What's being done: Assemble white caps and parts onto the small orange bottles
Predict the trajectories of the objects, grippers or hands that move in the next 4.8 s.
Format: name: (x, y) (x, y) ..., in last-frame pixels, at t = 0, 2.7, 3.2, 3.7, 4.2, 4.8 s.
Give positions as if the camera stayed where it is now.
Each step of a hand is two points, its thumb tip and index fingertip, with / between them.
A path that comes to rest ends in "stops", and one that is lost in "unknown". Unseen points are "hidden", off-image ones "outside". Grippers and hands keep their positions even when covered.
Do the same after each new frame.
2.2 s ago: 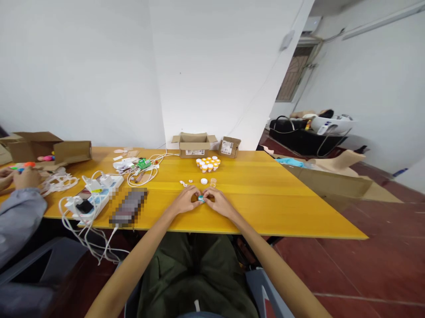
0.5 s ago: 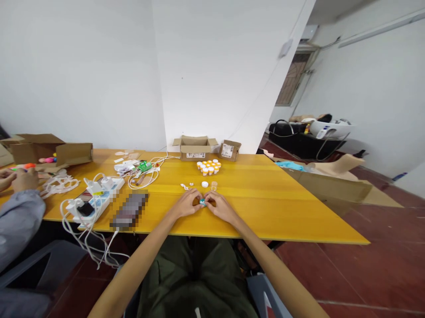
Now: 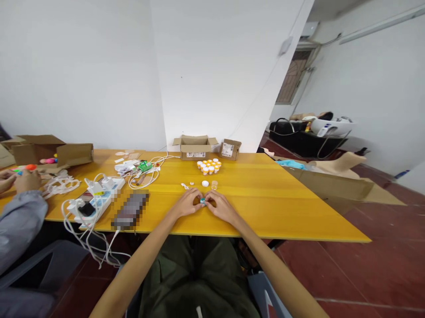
left hand: (203, 205)/(201, 203) (184, 191)/(188, 187) (183, 192)/(189, 191) (186, 192)/(190, 195) (187, 193)/(191, 192) (181, 193)/(187, 188)

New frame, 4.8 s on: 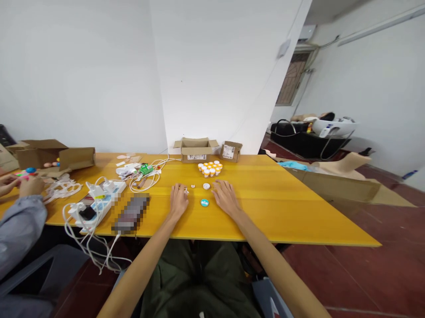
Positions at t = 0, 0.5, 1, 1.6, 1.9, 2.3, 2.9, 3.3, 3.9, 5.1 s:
round white cap: (207, 186) (207, 187) (208, 191) (211, 195) (209, 196) (207, 198) stops
left hand: (183, 195)/(188, 190) (195, 198)/(198, 192) (203, 208)/(205, 201) (207, 208)/(206, 202) stops
right hand: (214, 190)/(210, 186) (211, 192)/(205, 190) (210, 194)/(207, 196) (211, 194)/(212, 197) (209, 195)/(211, 199) (207, 198)/(207, 201) (206, 202)/(202, 205) (207, 202)/(202, 205) (207, 201)/(200, 203) (207, 201)/(201, 201)

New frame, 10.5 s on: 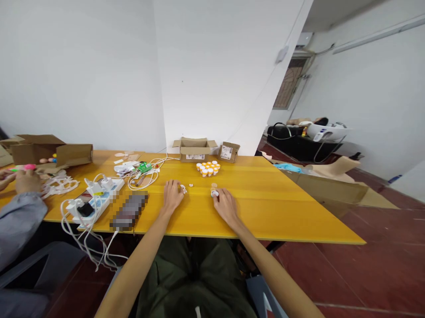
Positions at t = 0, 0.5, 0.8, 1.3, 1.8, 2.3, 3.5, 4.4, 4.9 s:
small white plastic part: (184, 191) (184, 191) (184, 190) (183, 187) (187, 186) (188, 186) stops
left hand: (180, 188)/(182, 186) (179, 190)/(184, 188) (182, 188)/(185, 190) (185, 185)/(187, 188) (189, 187)/(189, 188) stops
right hand: (214, 195)/(211, 193) (197, 199)/(194, 194) (186, 196)/(183, 193) (187, 191)/(182, 191) (189, 187)/(188, 189) (190, 185)/(190, 187) (192, 185)/(191, 183) stops

